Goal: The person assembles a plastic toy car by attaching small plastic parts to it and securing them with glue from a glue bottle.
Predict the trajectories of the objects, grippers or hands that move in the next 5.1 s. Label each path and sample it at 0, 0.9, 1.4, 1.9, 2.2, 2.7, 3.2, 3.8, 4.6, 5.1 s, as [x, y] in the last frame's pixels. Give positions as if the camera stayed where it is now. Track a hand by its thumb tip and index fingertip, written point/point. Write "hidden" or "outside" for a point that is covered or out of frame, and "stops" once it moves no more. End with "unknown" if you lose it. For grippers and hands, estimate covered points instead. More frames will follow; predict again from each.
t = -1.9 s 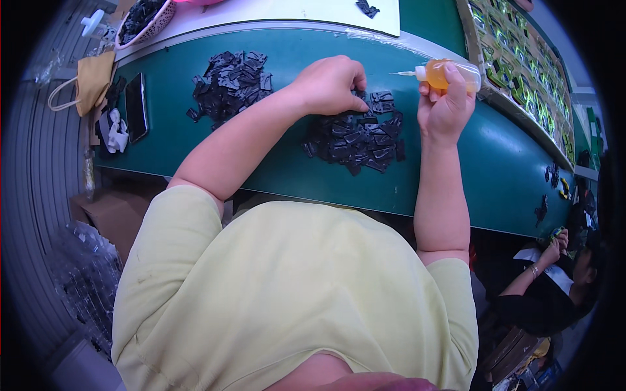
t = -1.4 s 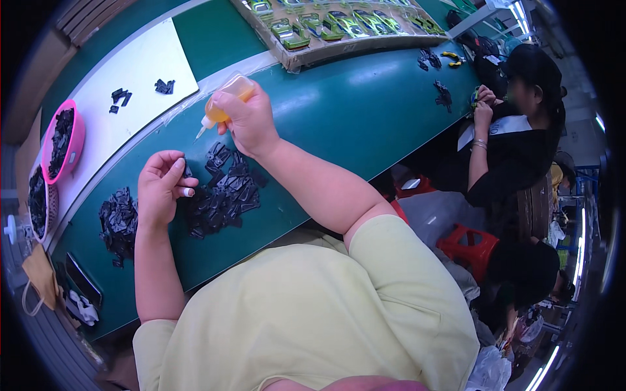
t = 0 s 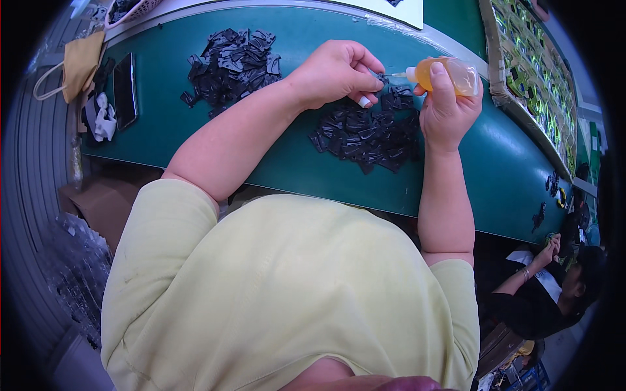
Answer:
glue bottle with amber liquid: [443, 75] [438, 81] [436, 80] [469, 79] [471, 81] [484, 86] [462, 73] [464, 79] [450, 77] [456, 78]
small black plastic part: [379, 78] [378, 78] [379, 78] outside [396, 4] [396, 4] [396, 4] [396, 4] hidden hidden
left hand: [381, 84]/[379, 73] [380, 76]/[378, 71] [381, 76]/[379, 71] [395, 6]/[388, 8] [366, 35]/[355, 31] [403, 92]/[395, 77] [374, 66]/[372, 64] [373, 69]/[376, 59] [389, 81]/[388, 72] [388, 78]/[387, 71]
right hand: [439, 67]/[442, 62] [431, 72]/[432, 65] [430, 71]/[432, 64] [472, 72]/[466, 67] [474, 72]/[469, 67] [487, 76]/[483, 74] [467, 63]/[464, 59] [469, 67]/[463, 65] [447, 69]/[450, 63] [453, 67]/[453, 63]

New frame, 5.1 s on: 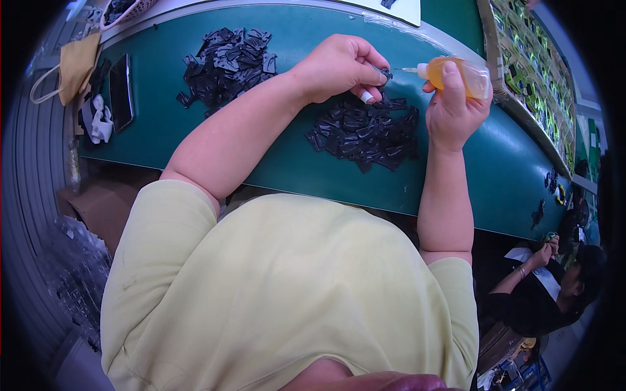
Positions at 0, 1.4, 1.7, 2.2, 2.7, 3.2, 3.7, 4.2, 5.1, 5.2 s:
glue bottle with amber liquid: [455, 76] [480, 84] [487, 84] [478, 80] [477, 78] [465, 78] [459, 77] [451, 73] stops
small black plastic part: [384, 75] [392, 5] [390, 3] [390, 3] hidden hidden hidden hidden hidden hidden
small black plastic part: hidden [380, 99] [380, 99] [385, 87] [384, 52] [389, 72] [379, 72] [376, 71] [389, 76] [389, 76]
left hand: [385, 76]/[385, 69] [388, 9]/[384, 6] [393, 30]/[385, 24] [376, 92]/[375, 83] [384, 56]/[383, 49] [386, 74]/[393, 63] [374, 71]/[380, 62] [372, 72]/[376, 60] [386, 79]/[389, 69] [387, 78]/[389, 70]
right hand: [451, 65]/[451, 61] [484, 74]/[478, 73] [491, 75]/[485, 75] [483, 72]/[479, 69] [481, 70]/[476, 67] [469, 71]/[465, 67] [457, 67]/[455, 63] [454, 65]/[450, 59] unknown

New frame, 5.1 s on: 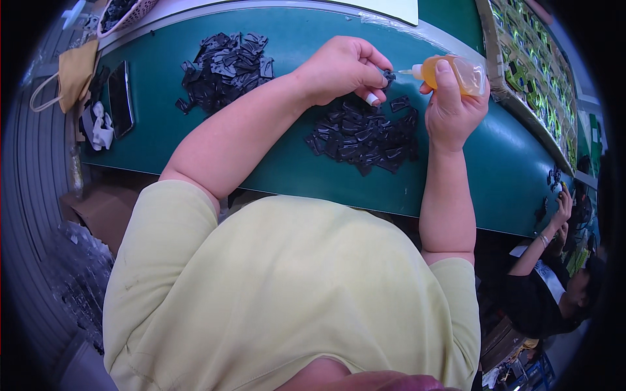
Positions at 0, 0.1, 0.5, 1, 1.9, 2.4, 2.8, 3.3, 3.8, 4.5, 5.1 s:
glue bottle with amber liquid: [450, 75] [450, 75] [461, 79] [482, 84] [511, 92] [509, 95] [504, 96] [497, 88] [500, 89] [490, 83] [481, 84]
small black plastic part: [387, 76] [388, 76] [389, 77] [389, 77] [426, 75] [393, 2] [391, 3] stops
small black plastic part: [399, 104] [399, 104] [399, 104] [399, 104] [399, 104] [399, 104] [399, 104] [399, 104] [399, 104] [400, 97] [401, 69]
left hand: [385, 79]/[387, 70] [385, 79]/[388, 71] [386, 77]/[388, 69] [387, 75]/[388, 67] [421, 70]/[418, 66] [387, 0]/[382, 0] [416, 30]/[385, 32] outside unknown

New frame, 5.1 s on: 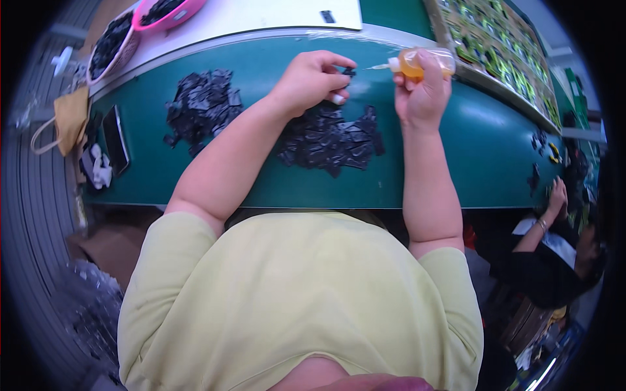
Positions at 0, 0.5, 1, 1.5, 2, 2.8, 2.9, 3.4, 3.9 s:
glue bottle with amber liquid: [424, 64] [398, 59] [396, 59] [402, 63] [396, 65] [411, 58] [415, 59] [433, 59] [419, 56]
small black plastic part: [347, 73] [346, 77] [347, 77] [346, 78] [330, 53] [306, 20] [311, 15] [325, 16] [325, 16]
small black plastic part: hidden hidden hidden hidden hidden hidden hidden [364, 111] [351, 109]
right hand: [424, 53]/[420, 52] [390, 50]/[393, 48] [386, 50]/[392, 49] [395, 56]/[395, 52] [388, 58]/[390, 53] [410, 46]/[406, 48] [413, 47]/[407, 48] [433, 50]/[431, 48] [418, 45]/[415, 45]

